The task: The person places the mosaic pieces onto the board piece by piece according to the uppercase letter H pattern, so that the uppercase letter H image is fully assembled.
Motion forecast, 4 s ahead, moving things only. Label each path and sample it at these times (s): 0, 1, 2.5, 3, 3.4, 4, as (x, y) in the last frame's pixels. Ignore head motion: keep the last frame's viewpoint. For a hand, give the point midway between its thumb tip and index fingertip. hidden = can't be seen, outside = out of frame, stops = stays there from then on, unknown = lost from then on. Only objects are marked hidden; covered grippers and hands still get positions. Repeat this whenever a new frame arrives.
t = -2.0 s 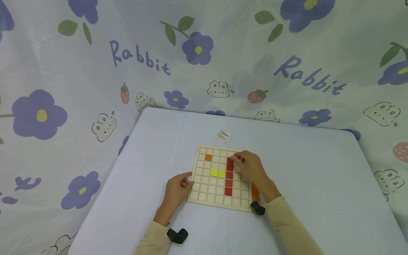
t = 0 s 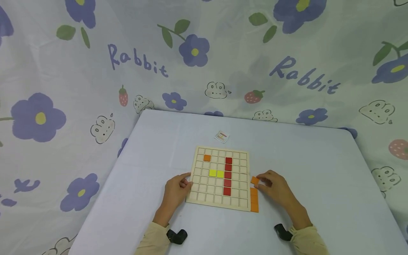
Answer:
orange square tile: (254, 181) (255, 178) (240, 169) (226, 169) (217, 169) (209, 165)
right hand: (254, 184) (256, 182) (239, 172) (223, 173) (214, 171) (205, 167)

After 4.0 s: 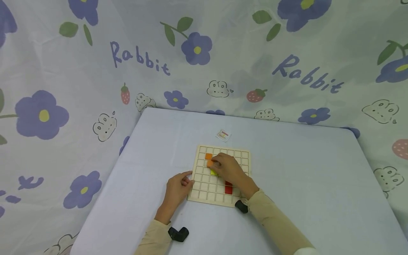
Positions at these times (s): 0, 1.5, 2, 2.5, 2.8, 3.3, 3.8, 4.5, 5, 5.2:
right hand: (206, 165) (204, 165) (208, 164) (226, 168) (240, 173) (253, 186) stops

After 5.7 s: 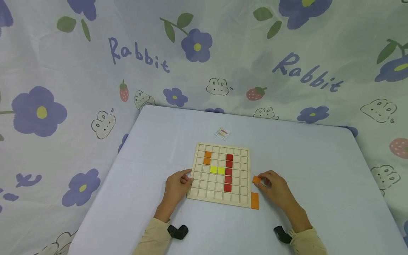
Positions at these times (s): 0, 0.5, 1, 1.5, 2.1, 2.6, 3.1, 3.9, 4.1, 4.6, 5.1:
orange square tile: (256, 180) (257, 179) (255, 173) (249, 165) (230, 163) (214, 167) (207, 168) stops
right hand: (254, 184) (255, 183) (253, 177) (247, 167) (227, 166) (210, 169) (202, 170) (201, 171) (201, 171) (201, 170) (217, 166)

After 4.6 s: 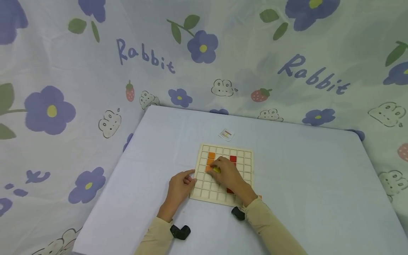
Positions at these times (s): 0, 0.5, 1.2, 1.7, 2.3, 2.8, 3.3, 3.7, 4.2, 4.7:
orange square tile: (258, 199) (258, 199) (258, 199) (258, 199) (258, 199) (262, 192) stops
right hand: (205, 170) (221, 167) (246, 177) (254, 191) (258, 198) (262, 195) stops

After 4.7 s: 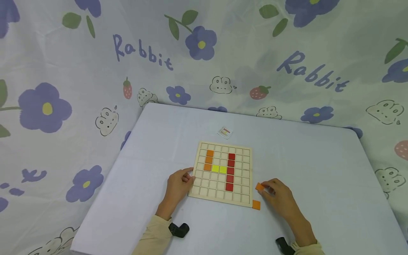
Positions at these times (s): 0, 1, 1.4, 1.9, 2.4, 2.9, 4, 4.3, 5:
orange square tile: (259, 188) (255, 184) (245, 181) (222, 179) (211, 177) (206, 175) stops
right hand: (259, 191) (253, 189) (242, 186) (219, 183) (207, 180) (202, 178) (205, 175) (222, 178) (252, 199)

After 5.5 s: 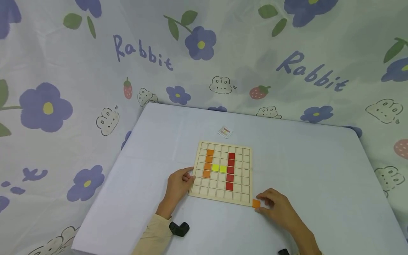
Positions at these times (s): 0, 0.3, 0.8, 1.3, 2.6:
orange square tile: (256, 203) (256, 203) (257, 204) (258, 202) (210, 183)
right hand: (254, 208) (254, 209) (255, 209) (256, 207) (206, 187)

